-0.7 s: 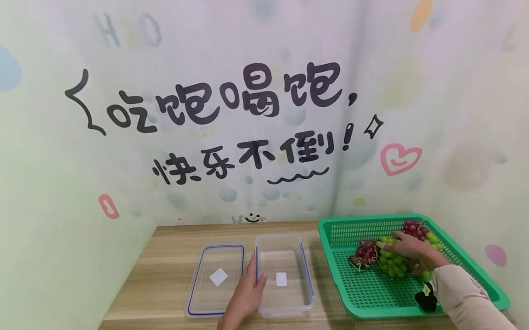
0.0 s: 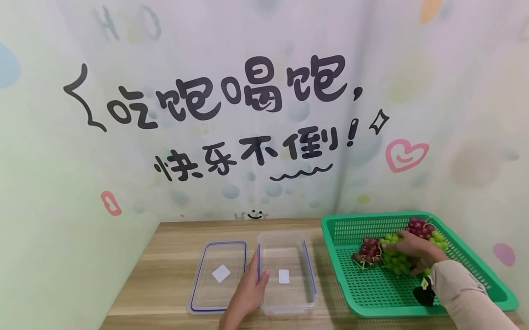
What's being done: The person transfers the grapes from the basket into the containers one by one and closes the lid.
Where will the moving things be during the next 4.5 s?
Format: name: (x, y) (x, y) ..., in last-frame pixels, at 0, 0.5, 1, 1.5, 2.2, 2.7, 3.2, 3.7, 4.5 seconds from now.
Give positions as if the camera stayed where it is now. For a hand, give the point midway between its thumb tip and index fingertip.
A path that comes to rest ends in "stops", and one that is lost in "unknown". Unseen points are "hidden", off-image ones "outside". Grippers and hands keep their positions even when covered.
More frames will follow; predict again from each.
small green grape bunch: (395, 255) (394, 255) (394, 254) (394, 251) (389, 241) (382, 234) (373, 228) (358, 221) (335, 218)
right hand: (388, 238) (389, 239) (390, 238) (392, 235) (389, 227) (384, 221) (372, 216) (356, 210) (333, 207)

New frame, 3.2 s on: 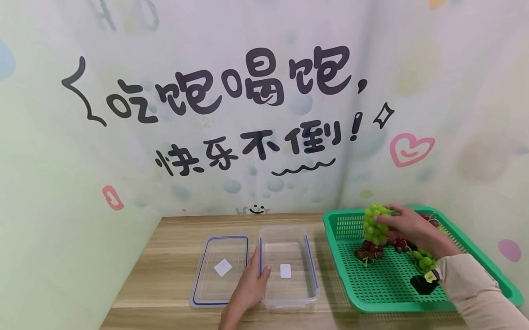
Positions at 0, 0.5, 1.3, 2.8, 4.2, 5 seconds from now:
small green grape bunch: (376, 225) (361, 217) (337, 214) (301, 228) (278, 243) (275, 251)
right hand: (375, 212) (359, 206) (335, 203) (299, 218) (275, 232) (273, 239)

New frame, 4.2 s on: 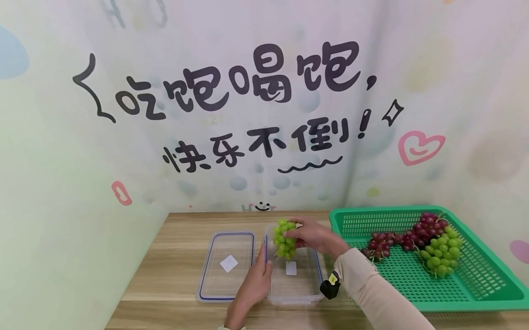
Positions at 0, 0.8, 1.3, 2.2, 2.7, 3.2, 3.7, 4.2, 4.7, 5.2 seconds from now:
small green grape bunch: (284, 240) (281, 248) stops
right hand: (281, 229) (279, 237) (278, 238) (286, 234) (293, 226) (300, 219) (310, 215) (322, 208) (338, 208) (360, 210)

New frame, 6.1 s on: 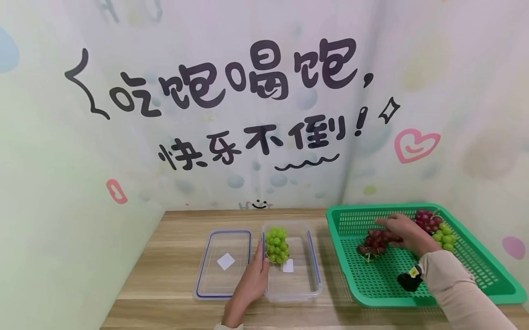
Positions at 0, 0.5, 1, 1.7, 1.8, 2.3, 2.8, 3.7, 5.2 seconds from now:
right hand: (381, 216) (382, 223) (380, 228) (376, 226) (376, 226) (371, 226) stops

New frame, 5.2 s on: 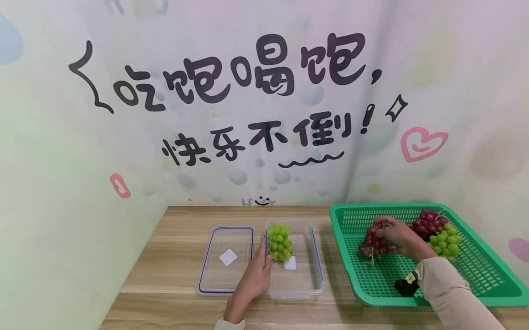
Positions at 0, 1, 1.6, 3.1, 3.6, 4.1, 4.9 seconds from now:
small red grape bunch: (375, 240) (366, 225) (360, 218) (331, 218) (324, 223) (316, 226) (305, 232)
right hand: (373, 225) (366, 209) (359, 203) (330, 204) (323, 208) (312, 212) (301, 220)

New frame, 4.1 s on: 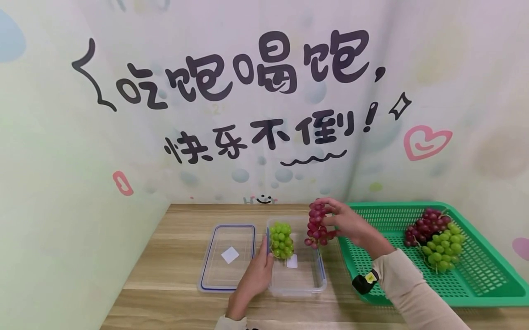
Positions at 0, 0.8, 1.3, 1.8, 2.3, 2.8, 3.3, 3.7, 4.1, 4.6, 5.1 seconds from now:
small red grape bunch: (318, 225) (307, 231) (303, 235) (301, 239) (300, 241) (299, 244) (300, 246) (301, 247) stops
right hand: (314, 211) (303, 218) (299, 222) (298, 227) (296, 230) (295, 233) (296, 231) (299, 231) (301, 228) (308, 222) (319, 213)

